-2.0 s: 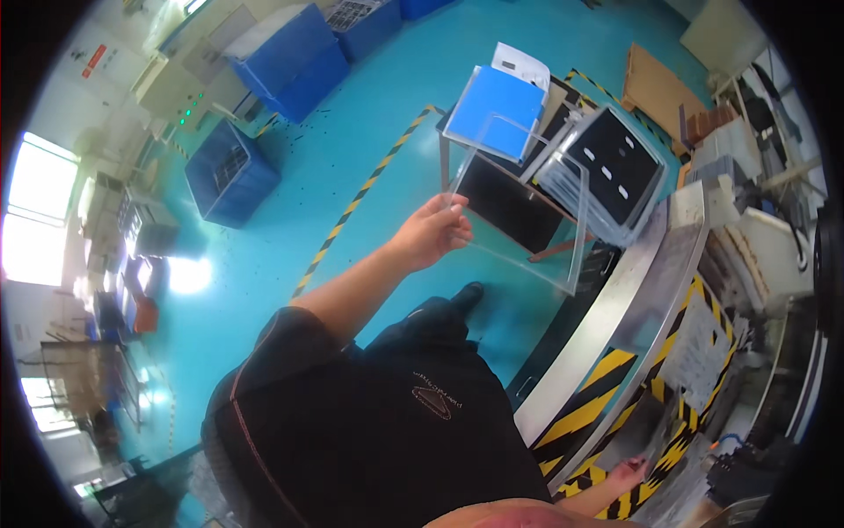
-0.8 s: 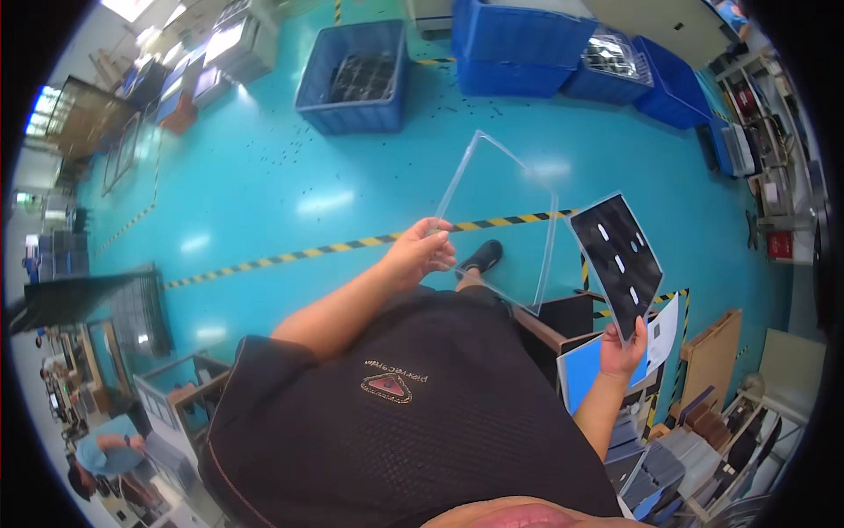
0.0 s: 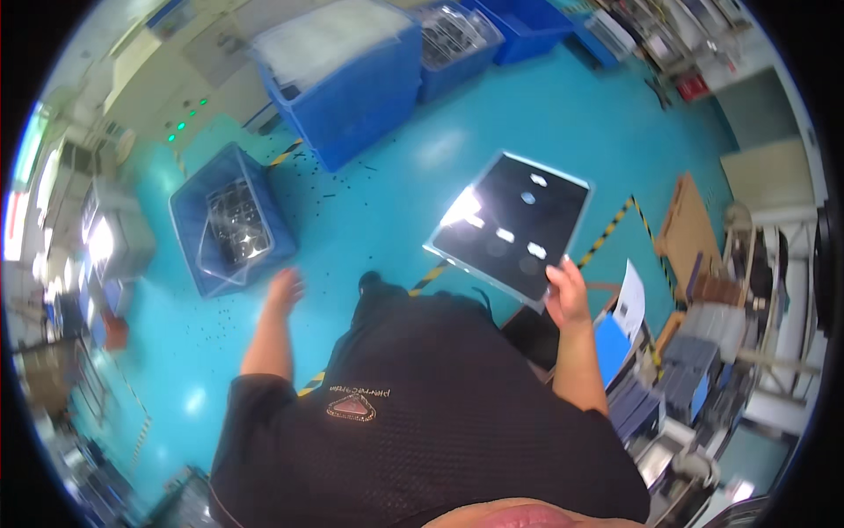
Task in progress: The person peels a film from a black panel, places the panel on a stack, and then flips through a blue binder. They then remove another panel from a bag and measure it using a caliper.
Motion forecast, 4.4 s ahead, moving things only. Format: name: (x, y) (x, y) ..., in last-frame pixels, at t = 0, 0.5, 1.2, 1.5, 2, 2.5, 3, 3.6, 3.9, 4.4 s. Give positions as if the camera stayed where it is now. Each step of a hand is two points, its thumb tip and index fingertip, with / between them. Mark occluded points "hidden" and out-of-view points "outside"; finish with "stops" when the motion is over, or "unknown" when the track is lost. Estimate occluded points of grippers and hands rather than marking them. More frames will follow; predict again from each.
black panel: (512, 227) (420, 177) (374, 180) (361, 176) (358, 160) (364, 161) (381, 159) (407, 160) (413, 162) (403, 161)
clear protective film: (512, 227) (420, 177) (374, 180) (361, 176) (358, 160) (364, 161) (381, 159) (407, 160) (413, 162) (403, 161)
left hand: (293, 268)/(292, 270) (340, 198)/(346, 205) (324, 173)/(334, 176) (346, 168)/(356, 173) (353, 168)/(367, 174) (351, 174)/(358, 179) (359, 191)/(356, 188) (364, 204)/(379, 166) (366, 208)/(381, 169) (369, 213)/(385, 173)
right hand: (552, 268)/(545, 247) (476, 238)/(476, 236) (439, 226)/(428, 221) (418, 210)/(420, 185) (401, 219)/(397, 190) (399, 231)/(383, 201) (399, 238)/(378, 212) (396, 251)/(379, 228) (393, 259)/(377, 230) (384, 267)/(364, 236)

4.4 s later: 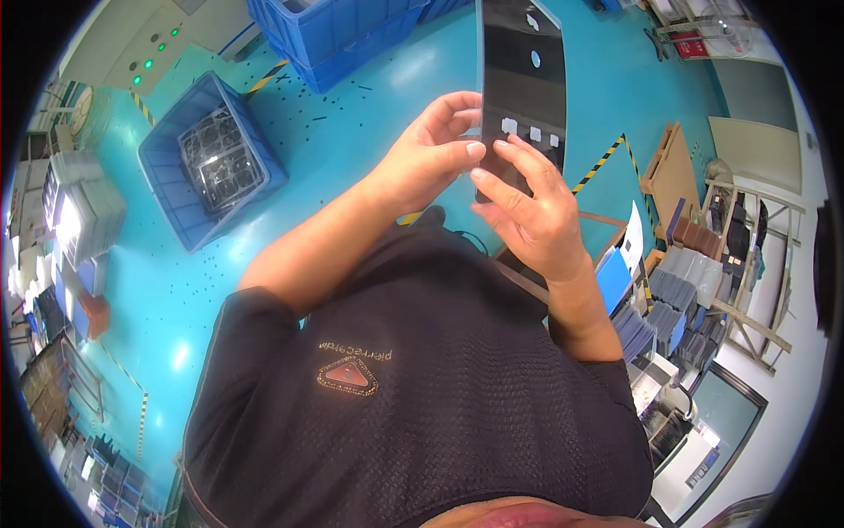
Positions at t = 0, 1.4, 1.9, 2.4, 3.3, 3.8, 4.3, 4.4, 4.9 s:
black panel: (522, 95) (505, 126) (440, 131) (440, 134) (449, 73) (423, 38) outside outside (199, 71)
clear protective film: (522, 95) (505, 125) (440, 140) (440, 139) (402, 83) (386, 44) outside outside (156, 153)
left hand: (478, 147)/(484, 101) (397, 128)/(403, 128) (430, 151)/(428, 157) (430, 161)/(425, 167) (383, 157)/(371, 168) (381, 112)/(369, 125) (352, 36)/(346, 46) (328, 40)/(324, 50) (162, 196)/(161, 201)
right hand: (481, 206)/(476, 173) (554, 141)/(542, 130) (538, 135)/(522, 125) (540, 137)/(531, 128) (553, 85)/(534, 76) (526, 36)/(504, 31) outside outside (223, 32)/(225, 30)

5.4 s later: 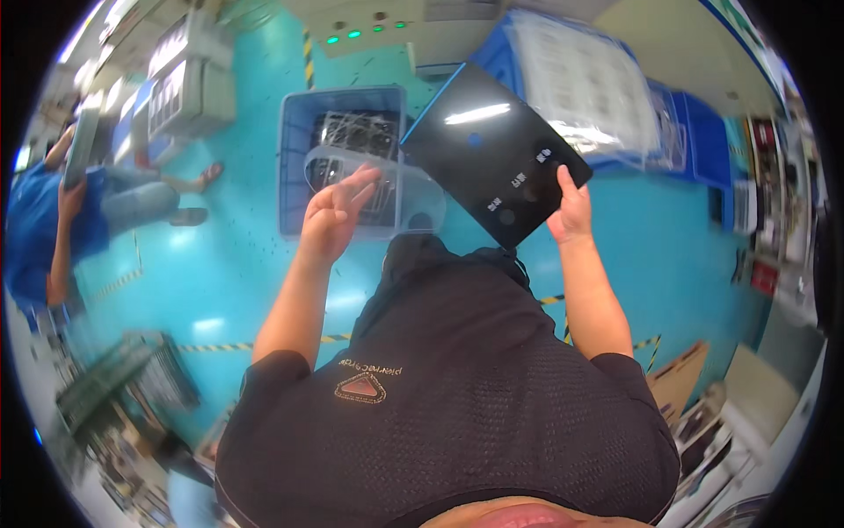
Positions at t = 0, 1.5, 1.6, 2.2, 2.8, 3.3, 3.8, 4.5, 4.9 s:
black panel: (496, 154) (589, 278) (587, 286) (565, 418) hidden hidden hidden hidden hidden
clear protective film: (376, 194) (551, 156) (560, 161) (627, 296) (649, 310) (693, 307) (734, 295) (748, 317) (755, 325)
left hand: (340, 216)/(337, 217) (565, 127)/(589, 143) (575, 129)/(597, 146) (683, 292)/(677, 318) (678, 321)/(670, 318) (710, 295)/(704, 297) (755, 291)/(750, 294) (756, 323)/(754, 324) (764, 328)/(762, 328)
right hand: (561, 166)/(558, 150) (590, 330)/(586, 331) (591, 336)/(586, 339) (607, 347)/(604, 331) (681, 342)/(688, 340) (714, 327)/(715, 329) (744, 306)/(745, 306) (762, 330)/(760, 329) (763, 331)/(764, 332)

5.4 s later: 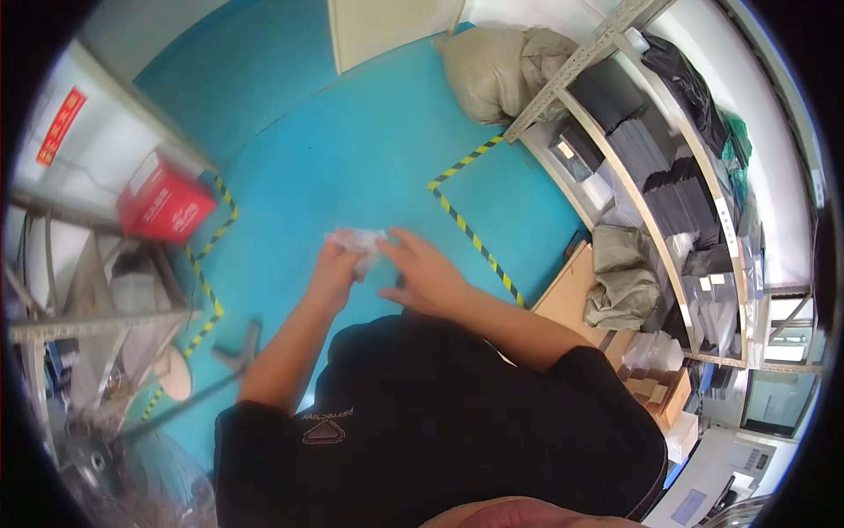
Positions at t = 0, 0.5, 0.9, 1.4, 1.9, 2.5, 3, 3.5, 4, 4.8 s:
clear protective film: (359, 247) (393, 61) (551, 34) hidden hidden hidden hidden hidden hidden hidden
left hand: (363, 251)/(362, 237) (380, 84)/(385, 90) (413, 113)/(410, 124) (473, 178)/(458, 181) (499, 371)/(487, 364) (499, 526)/(493, 517) outside outside outside outside
right hand: (389, 283)/(388, 248) (462, 17)/outside (483, 211)/(490, 228) (391, 292)/(370, 289) (427, 449)/(414, 436) outside/(407, 516) outside outside outside outside

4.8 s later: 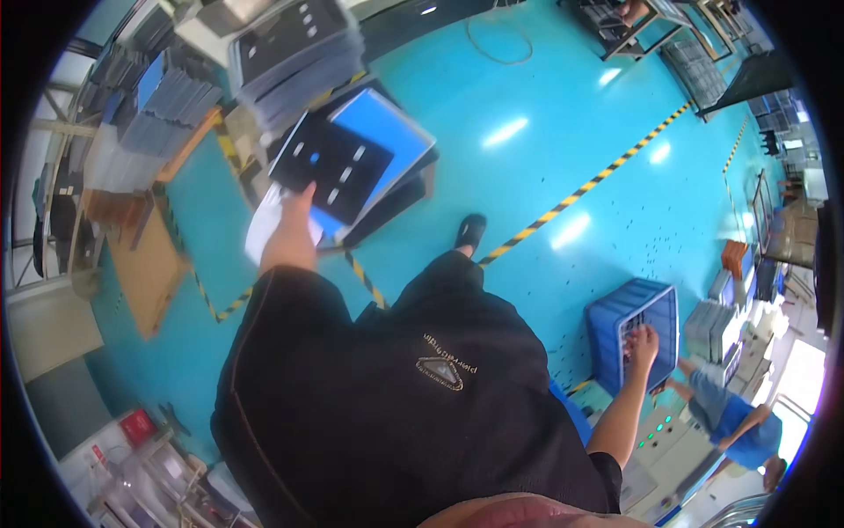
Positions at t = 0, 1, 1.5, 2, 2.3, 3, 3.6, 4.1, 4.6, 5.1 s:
black panel: (330, 166) (339, 94) outside outside outside (430, 33) outside (277, 38) (252, 49) (252, 49)
blue binder: (382, 143) (382, 143) (382, 143) (382, 143) (382, 143) (382, 143) (382, 143) (346, 180) (298, 123) (301, 126)
left hand: (312, 189)/(295, 193) (322, 126)/(325, 122) outside outside outside (456, 89)/(437, 106) (368, 56)/(347, 65) (363, 205)/(376, 228) (305, 118)/(293, 127) (348, 199)/(347, 214)
right hand: (635, 333)/(634, 332) (590, 21)/(592, 22) outside outside outside outside outside/(374, 0) (267, 34)/(249, 32) (320, 90)/(279, 111) (293, 89)/(273, 105)

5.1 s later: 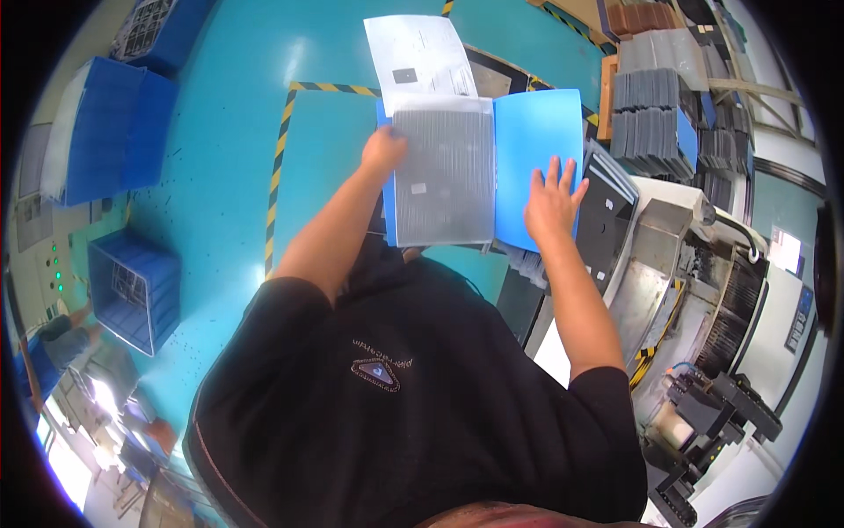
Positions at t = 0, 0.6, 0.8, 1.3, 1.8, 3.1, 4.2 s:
blue binder: (491, 169) (445, 172) stops
clear bag with a patterned panel: (443, 172) (523, 178) (526, 180) (503, 185) (501, 187) (553, 172) (516, 161)
left hand: (401, 143)/(391, 131) (485, 215)/(489, 190) (484, 216)/(490, 191) (432, 195)/(432, 179) (434, 192)/(432, 183) (451, 172)/(447, 177) (395, 45)/(426, 51)
right hand: (538, 200)/(544, 172) (570, 160)/(553, 167) (546, 176)/(548, 175) (538, 186)/(534, 178) (537, 186)/(539, 181) (597, 178)/(598, 170) (551, 217)/(548, 194)

